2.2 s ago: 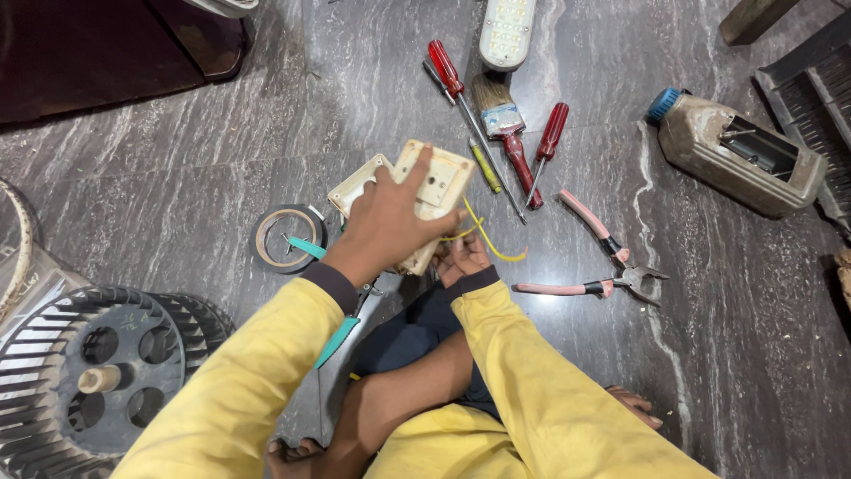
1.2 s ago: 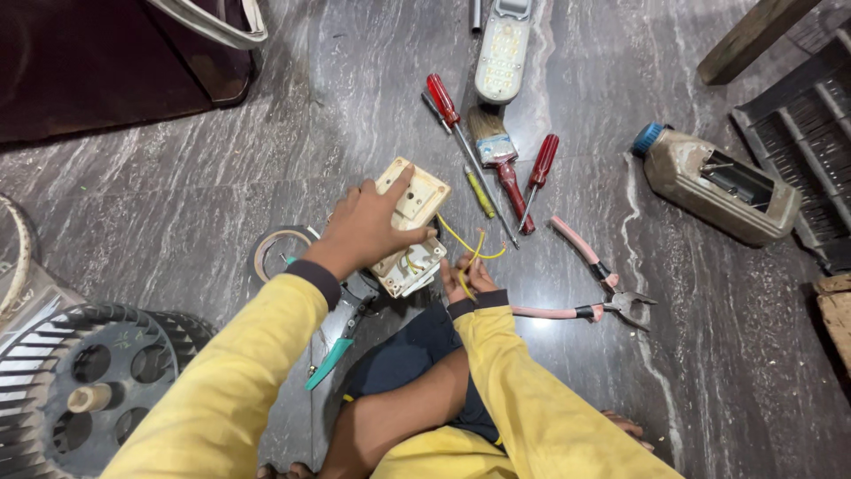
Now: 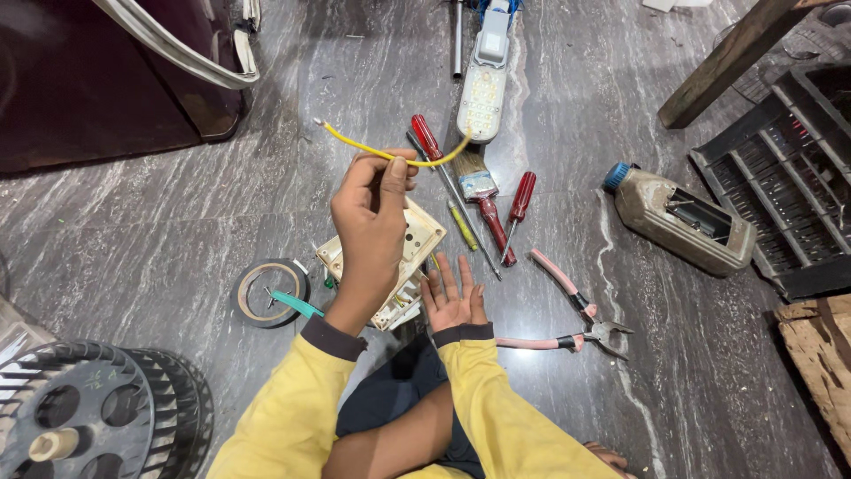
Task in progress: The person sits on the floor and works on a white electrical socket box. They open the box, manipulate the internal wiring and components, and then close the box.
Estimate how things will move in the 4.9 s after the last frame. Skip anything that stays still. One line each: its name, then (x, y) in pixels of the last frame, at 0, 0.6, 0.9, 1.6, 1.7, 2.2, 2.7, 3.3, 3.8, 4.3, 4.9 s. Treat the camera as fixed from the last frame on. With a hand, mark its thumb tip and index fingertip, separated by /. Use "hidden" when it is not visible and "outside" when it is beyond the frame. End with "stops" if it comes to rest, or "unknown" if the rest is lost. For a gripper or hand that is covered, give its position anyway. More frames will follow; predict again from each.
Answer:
cream socket faceplate: (406, 242) (406, 242) (406, 242) (406, 242) (406, 242) (377, 244) (384, 244) (406, 244) (404, 298) (361, 286) (363, 280)
white socket box base: (396, 306) (396, 306) (396, 306) (396, 306) (396, 306) (396, 306) (396, 306) (396, 306) (396, 306) (396, 306) (379, 239)
short yellow wire: (396, 160) (393, 158) (403, 164) (425, 249) (420, 249) (466, 308) (454, 336) (423, 364) (426, 375) (434, 354) (429, 355)
left hand: (402, 161)/(413, 157) (400, 160)/(411, 155) (415, 168)/(409, 180) (418, 238)/(417, 237) (413, 241)/(415, 238) (414, 292)/(372, 220) (404, 273)/(375, 228) (397, 280)/(402, 205) (381, 300)/(387, 286) (348, 277)/(335, 244) (374, 294)/(370, 270)
right hand: (484, 284)/(462, 257) (481, 281)/(459, 261) (481, 281)/(459, 266) (468, 276)/(450, 254) (462, 273)/(451, 253) (477, 270)/(477, 259) (466, 273)/(455, 266) (406, 292)/(388, 326) (412, 287)/(394, 302) (438, 285)/(409, 289) (430, 291)/(408, 273)

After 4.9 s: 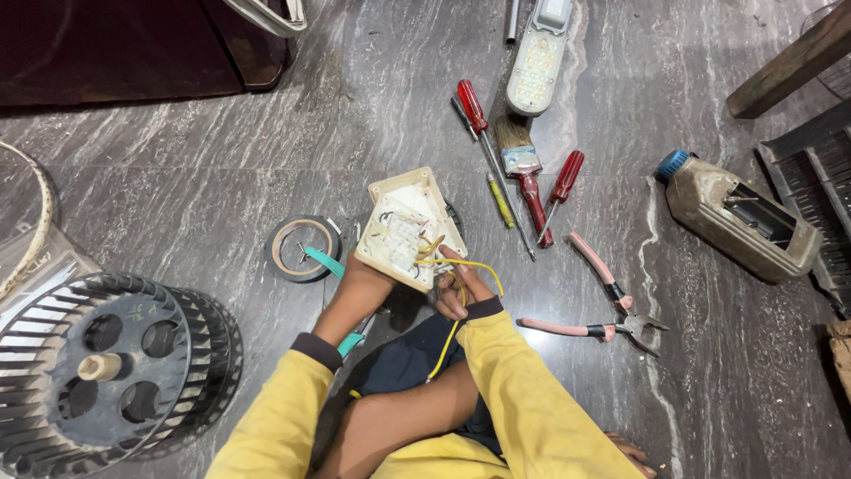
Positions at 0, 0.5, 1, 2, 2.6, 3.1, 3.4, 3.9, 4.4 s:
cream socket faceplate: (400, 243) (413, 201) (400, 193) (403, 212) (401, 215) (408, 215) stops
white socket box base: (420, 204) (458, 195) (462, 212) (459, 246) (466, 246) stops
short yellow wire: (453, 327) (415, 315) (447, 294) (456, 282) (451, 271) (447, 283) (450, 280) (457, 271) (420, 268)
left hand: (405, 260)/(403, 236) (420, 203)/(422, 183) (404, 204)/(401, 165) (355, 220)/(372, 197) (329, 201)/(337, 186) (400, 251)/(404, 247) (395, 251)/(404, 239) (396, 233)/(402, 226) (406, 233)/(413, 223)
right hand: (461, 264)/(440, 243) (443, 276)/(428, 248) (494, 245)/(485, 242) (503, 260)/(496, 246) (512, 268)/(512, 250) (516, 261)/(516, 261) (517, 262)/(517, 264) (532, 256)/(509, 255) (431, 302)/(429, 285)

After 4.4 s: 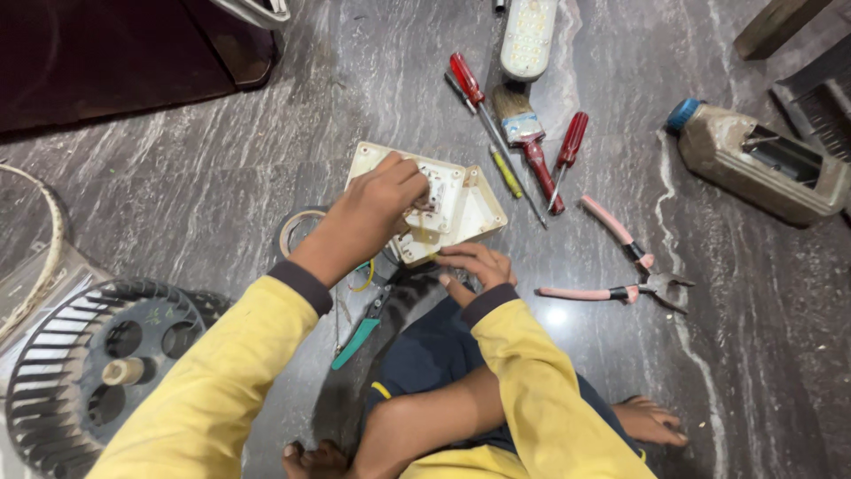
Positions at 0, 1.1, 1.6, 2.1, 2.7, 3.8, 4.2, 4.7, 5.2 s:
cream socket faceplate: (423, 190) (413, 195) (424, 199) (421, 201) (412, 207) (428, 211) (430, 213) (439, 210) (393, 186)
short yellow wire: (429, 243) (487, 226) (482, 223) (474, 227) (460, 220) (463, 231) (462, 230) (465, 227) (472, 231)
small green screwdriver: hidden hidden hidden (363, 226) hidden (451, 180) (463, 183) hidden hidden
left hand: (410, 207)/(416, 194) (386, 206)/(364, 211) (400, 221)/(383, 226) (344, 231)/(338, 221) (371, 251)/(374, 220) (427, 191)/(449, 163) (438, 202)/(474, 160) (444, 201)/(481, 172) (473, 204)/(490, 165)
right hand: (444, 280)/(441, 262) (491, 252)/(486, 239) (490, 242)/(486, 229) (481, 240)/(480, 230) (462, 241)/(465, 235) (455, 236)/(464, 231) (455, 233)/(463, 229) (455, 225)/(465, 219) (458, 221)/(466, 214)

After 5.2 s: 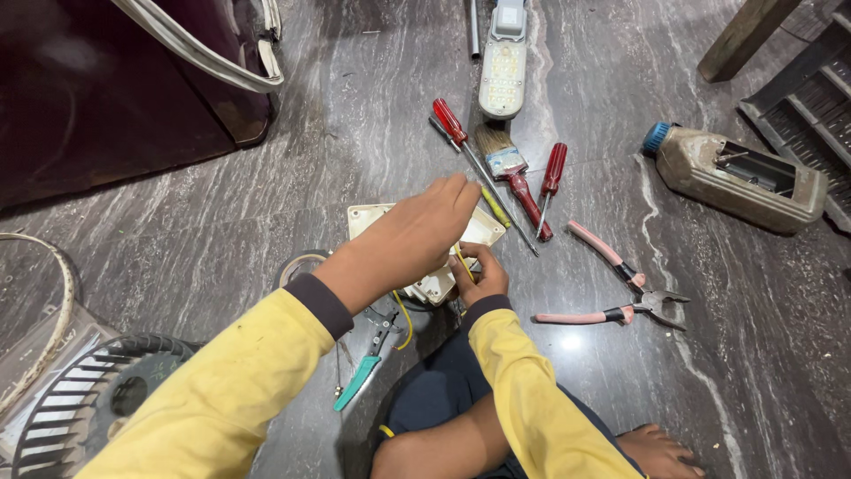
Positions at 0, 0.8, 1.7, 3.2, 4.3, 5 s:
cream socket faceplate: (386, 226) (379, 223) (428, 247) (427, 251) stops
short yellow wire: (464, 263) (466, 265) (460, 253) (450, 263) (457, 312) (453, 314)
left hand: (456, 239)/(468, 202) (479, 237)/(476, 201) (457, 212)/(452, 189) (453, 205)/(452, 180) (468, 211)/(451, 190) (473, 208)/(458, 190)
right hand: (450, 254)/(457, 248) (449, 255)/(455, 246) (460, 251)/(454, 247) (451, 263)/(444, 270) (439, 267)/(439, 268) (436, 267)/(440, 263)

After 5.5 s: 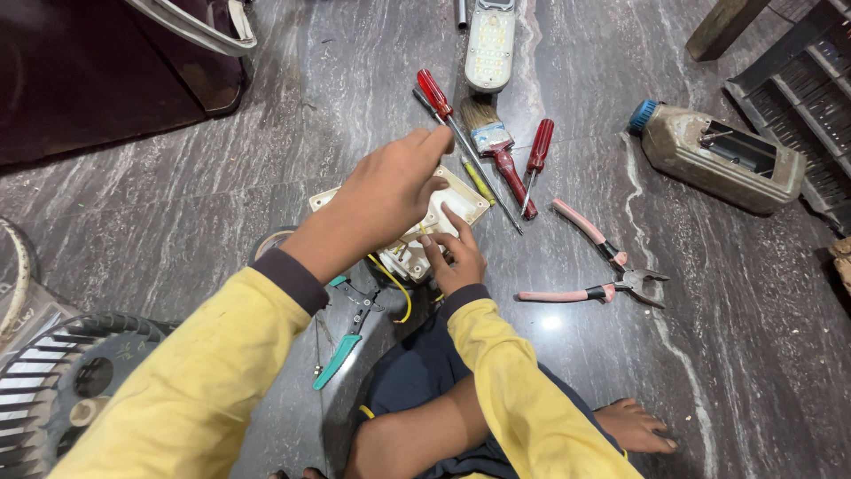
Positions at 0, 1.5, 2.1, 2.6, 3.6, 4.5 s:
cream socket faceplate: (406, 229) (396, 209) (404, 212) (403, 209) (383, 207) (382, 203)
short yellow wire: (428, 242) (431, 232) (434, 237) (430, 281) (434, 299) (436, 300)
small green screwdriver: hidden (323, 190) (341, 156) (363, 172) (408, 204) hidden
left hand: (442, 180)/(441, 146) (381, 192)/(398, 173) (398, 182)/(412, 172) (392, 192)/(411, 170) (400, 237)/(405, 220) (403, 235)/(413, 208)

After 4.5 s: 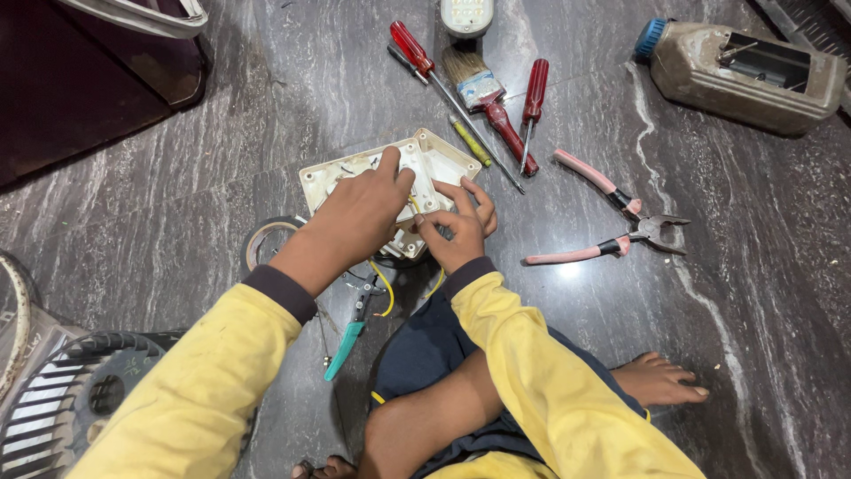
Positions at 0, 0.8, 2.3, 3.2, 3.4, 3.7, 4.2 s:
left hand: (392, 214)/(398, 184) (413, 216)/(416, 195) (410, 223)/(418, 209) (400, 222)/(407, 221) stops

